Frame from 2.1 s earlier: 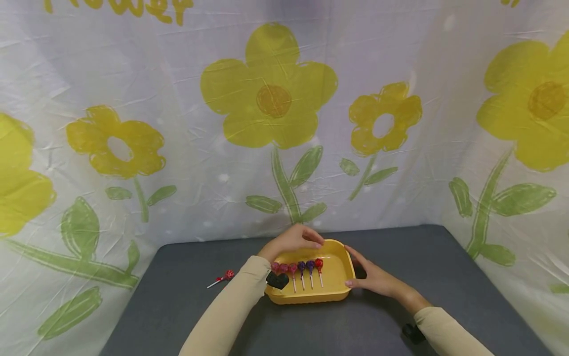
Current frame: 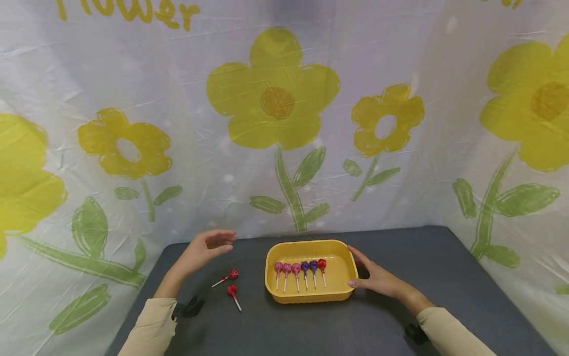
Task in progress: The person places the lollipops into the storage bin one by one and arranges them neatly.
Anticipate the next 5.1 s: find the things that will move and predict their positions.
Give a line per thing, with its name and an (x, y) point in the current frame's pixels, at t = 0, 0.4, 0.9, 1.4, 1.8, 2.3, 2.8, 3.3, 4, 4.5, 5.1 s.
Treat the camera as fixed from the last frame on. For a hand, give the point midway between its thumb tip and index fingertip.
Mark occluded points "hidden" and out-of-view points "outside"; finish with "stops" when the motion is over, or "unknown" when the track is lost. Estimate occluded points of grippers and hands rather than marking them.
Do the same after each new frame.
red lollipop with white stick: (230, 276) (230, 276) (230, 276) (230, 276) (230, 276) (230, 276) (232, 275) (233, 275) (234, 273) (238, 265) (244, 257)
left hand: (230, 241) (223, 249) (224, 258) (227, 265) (228, 268) (229, 271) (229, 272) (230, 273) (231, 272) (237, 263) (245, 253)

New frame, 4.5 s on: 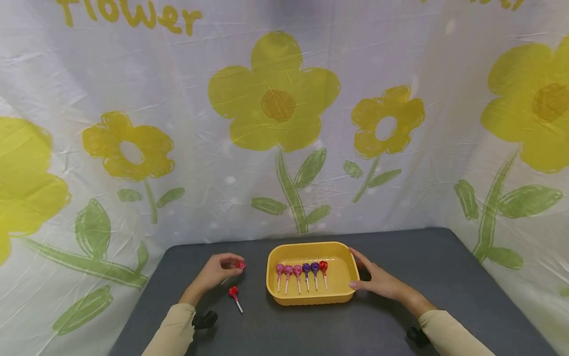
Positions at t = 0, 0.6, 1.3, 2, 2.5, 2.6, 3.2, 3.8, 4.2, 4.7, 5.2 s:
red lollipop with white stick: (239, 267) (246, 258) (256, 246) (272, 234) (285, 235) (288, 235) (300, 241) (307, 247) (309, 250) (314, 256) (320, 255)
left hand: (239, 265) (247, 254) (257, 241) (274, 228) (287, 229) (290, 230) (300, 235) (307, 241) (309, 244) (312, 250) (317, 250)

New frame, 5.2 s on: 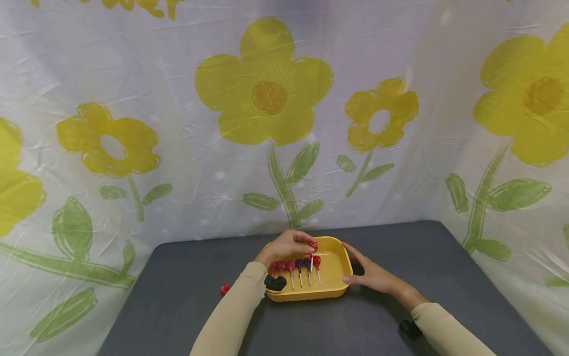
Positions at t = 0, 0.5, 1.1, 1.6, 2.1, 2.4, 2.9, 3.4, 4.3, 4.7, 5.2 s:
red lollipop with white stick: (313, 251) (320, 253) (322, 256) (325, 258) (327, 259) stops
left hand: (310, 246) (315, 249) (317, 250) (321, 252) (322, 254) stops

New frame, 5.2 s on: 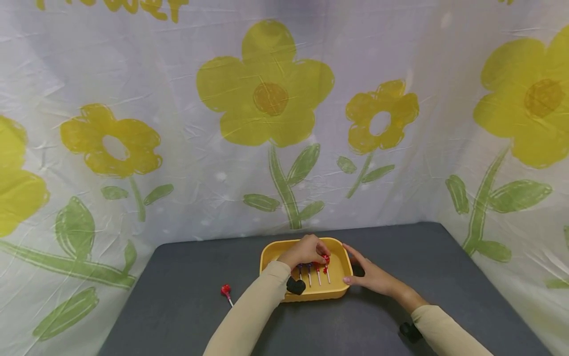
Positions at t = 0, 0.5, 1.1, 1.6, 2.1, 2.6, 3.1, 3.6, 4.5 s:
red lollipop with white stick: (228, 295) (228, 295) (228, 295) (228, 295) (228, 295) (228, 295) (229, 294) (229, 294) (239, 257)
left hand: (323, 258) (320, 254) (291, 247) (251, 259) (226, 274) (222, 285) (223, 289) (224, 288) (236, 252)

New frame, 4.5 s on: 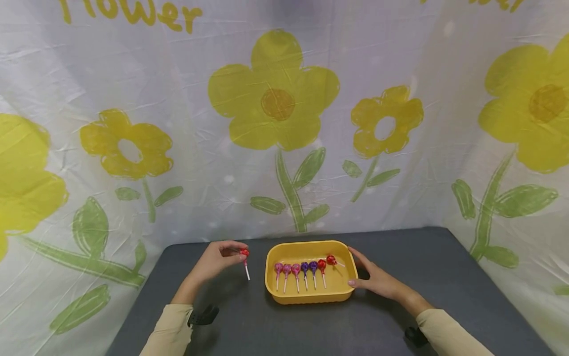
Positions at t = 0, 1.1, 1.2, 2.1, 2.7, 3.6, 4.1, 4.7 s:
red lollipop with white stick: (245, 258) (298, 241) (303, 241) (327, 250) (336, 252) (343, 258) stops
left hand: (243, 253) (297, 235) (301, 236) (322, 245) (329, 246) (336, 252) stops

